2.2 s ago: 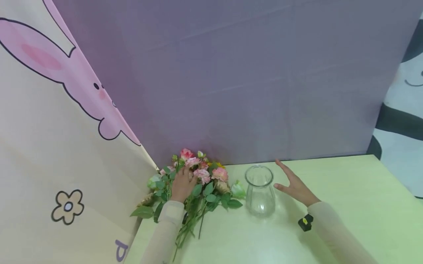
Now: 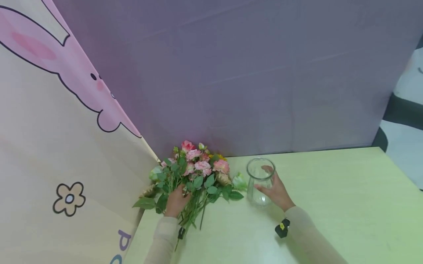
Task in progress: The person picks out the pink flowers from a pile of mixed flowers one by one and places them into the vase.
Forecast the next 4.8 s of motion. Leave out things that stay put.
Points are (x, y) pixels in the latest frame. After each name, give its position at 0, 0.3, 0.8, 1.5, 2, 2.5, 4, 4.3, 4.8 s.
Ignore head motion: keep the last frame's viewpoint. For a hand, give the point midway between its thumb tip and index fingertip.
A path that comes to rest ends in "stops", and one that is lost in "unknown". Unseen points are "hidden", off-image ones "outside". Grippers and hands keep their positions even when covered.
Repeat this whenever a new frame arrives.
pale pink and cream flower stem: (202, 171) (202, 171) (202, 171) (204, 167) (205, 160) (206, 151) (216, 137) (221, 138) (232, 139)
left hand: (189, 189) (191, 194) (190, 200) (191, 199) (194, 191) (198, 183) (217, 173) (222, 174) (234, 175)
right hand: (260, 175) (259, 176) (260, 176) (260, 177) (260, 176) (260, 176) (272, 175) (263, 177) (248, 183)

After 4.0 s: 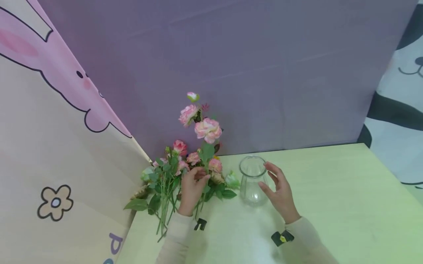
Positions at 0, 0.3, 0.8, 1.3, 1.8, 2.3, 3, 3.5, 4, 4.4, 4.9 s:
pale pink and cream flower stem: (208, 136) (213, 137) (225, 137) (231, 138) (234, 139) (230, 138) (244, 122) (250, 108) (258, 95) (261, 89) (258, 90)
left hand: (210, 172) (216, 173) (227, 174) (236, 175) (240, 175) (239, 174) (218, 182) (204, 185) (199, 188) (199, 188) (196, 188)
right hand: (264, 173) (256, 175) (241, 181) (236, 180) (239, 179) (240, 178) (248, 168) (253, 157) (257, 147) (258, 142) (259, 141)

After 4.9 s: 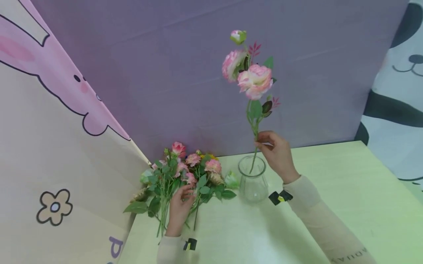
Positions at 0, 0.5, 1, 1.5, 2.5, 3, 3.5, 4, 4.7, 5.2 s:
pale pink and cream flower stem: (254, 90) (251, 95) (245, 104) (243, 108) (232, 122) (228, 124) (223, 130) (221, 131) (218, 133) (215, 136)
left hand: (195, 189) (194, 190) (193, 191) (192, 192) (187, 194) (184, 198) (183, 202) (181, 205) (182, 208) (184, 208)
right hand: (256, 140) (257, 142) (256, 147) (256, 149) (252, 159) (251, 161) (249, 165) (248, 165) (247, 167) (245, 168)

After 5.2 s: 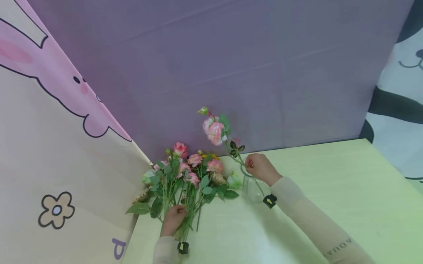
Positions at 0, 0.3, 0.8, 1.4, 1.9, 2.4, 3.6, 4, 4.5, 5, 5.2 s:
coral pink flower stem: (192, 180) (192, 180) (193, 181) (190, 177) (188, 173) (185, 170) (177, 164) (177, 162) (179, 156) (188, 153) (195, 151)
left hand: (186, 209) (186, 209) (186, 211) (185, 208) (186, 205) (184, 202) (180, 197) (181, 194) (185, 188) (194, 185) (199, 183)
right hand: (248, 168) (249, 168) (248, 168) (248, 166) (248, 165) (247, 164) (261, 164) (265, 167) (262, 172) (260, 176) (257, 178)

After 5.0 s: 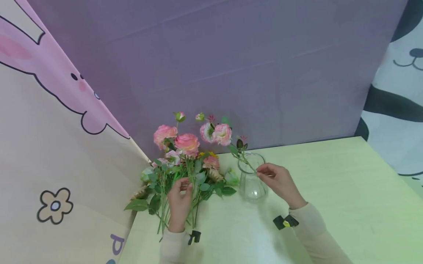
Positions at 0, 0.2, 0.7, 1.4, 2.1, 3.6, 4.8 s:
coral pink flower stem: (187, 150) (194, 148) (205, 143) (224, 143) (234, 144) (242, 133) (260, 111)
left hand: (193, 182) (198, 180) (211, 174) (229, 174) (241, 175) (218, 182) (198, 196)
right hand: (258, 173) (256, 174) (249, 179) (239, 182) (241, 183) (248, 174) (258, 156)

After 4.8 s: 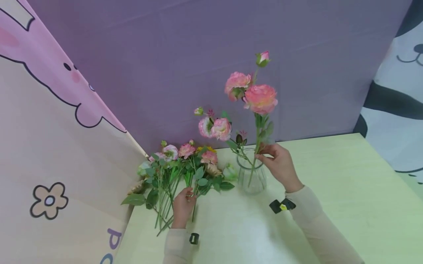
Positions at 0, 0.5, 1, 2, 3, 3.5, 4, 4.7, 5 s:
coral pink flower stem: (260, 106) (272, 95) (282, 87) (267, 104) (238, 117) (243, 114) (237, 116) (234, 117) (232, 117)
left hand: (196, 192) (194, 194) (195, 195) (197, 195) (199, 195) (200, 196) (200, 197) (203, 199) (204, 199)
right hand: (258, 152) (263, 144) (267, 137) (262, 144) (255, 153) (256, 152) (254, 151) stops

